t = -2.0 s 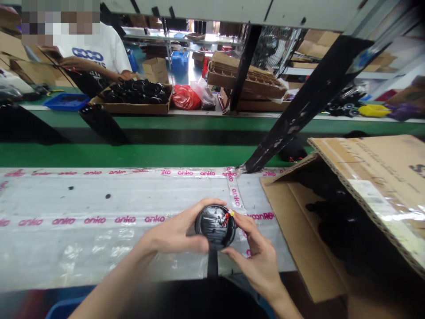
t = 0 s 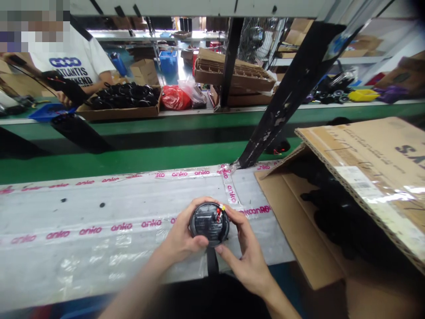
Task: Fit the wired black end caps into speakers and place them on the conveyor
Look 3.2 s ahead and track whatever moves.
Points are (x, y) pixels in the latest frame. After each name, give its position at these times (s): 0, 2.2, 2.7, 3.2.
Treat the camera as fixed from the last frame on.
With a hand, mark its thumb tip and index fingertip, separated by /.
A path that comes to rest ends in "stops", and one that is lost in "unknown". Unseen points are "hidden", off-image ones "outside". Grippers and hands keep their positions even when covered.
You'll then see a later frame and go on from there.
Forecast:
black speaker with strapped end cap: (209, 224) (151, 151) hidden hidden
left hand: (209, 246)/(215, 203) (99, 262)/(103, 254) outside outside
right hand: (217, 243)/(225, 212) (162, 221)/(169, 219) unknown

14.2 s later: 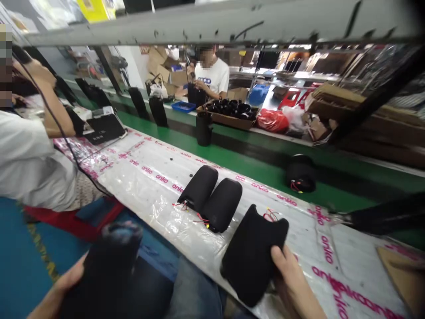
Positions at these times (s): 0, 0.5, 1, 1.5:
black fabric speaker body: (254, 254) (274, 244) (316, 275) (316, 275)
black fabric speaker body: (110, 270) (182, 168) (180, 168) (175, 170)
left hand: (89, 245)/(119, 223) (191, 167)/(187, 155) (180, 164)/(176, 156) (153, 185)/(157, 180)
right hand: (268, 250)/(259, 228) (244, 258)/(254, 215) (293, 189)/(291, 173) unknown

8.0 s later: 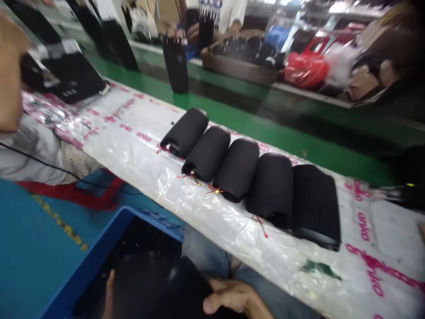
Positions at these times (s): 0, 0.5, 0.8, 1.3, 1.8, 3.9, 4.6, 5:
black fabric speaker body: hidden hidden hidden (179, 114) (180, 129) (193, 116) stops
black fabric speaker body: (183, 292) (199, 283) (213, 274) (260, 148) (300, 185) (275, 161) stops
black fabric speaker body: hidden hidden hidden hidden hidden outside (421, 284) (419, 288)
right hand: (197, 305)/(194, 281) (220, 239)/(213, 227) (232, 226)/(218, 209) (303, 119)/(237, 137) (323, 173)/(285, 156) (350, 277)/(422, 257) outside/(406, 248) (351, 282)/(384, 247)

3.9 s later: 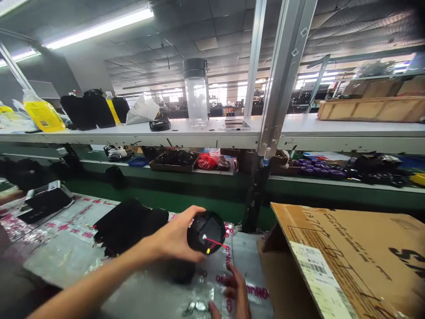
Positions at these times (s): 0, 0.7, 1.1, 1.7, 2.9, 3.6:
black fabric speaker body: (206, 234) (206, 282) (207, 286) (201, 273) (205, 280) (202, 276)
black end cap with strap: hidden hidden hidden hidden (252, 277) (239, 270)
left hand: (203, 258)/(208, 215) (206, 250)/(208, 265) (204, 256)/(203, 265) (202, 251)/(203, 254) (217, 275)/(215, 271) (216, 273)/(222, 273)
right hand: (209, 306)/(229, 267) outside/(220, 264) (199, 306)/(215, 269) (307, 293)/(311, 287) (263, 264)/(238, 259) (254, 271)/(235, 250)

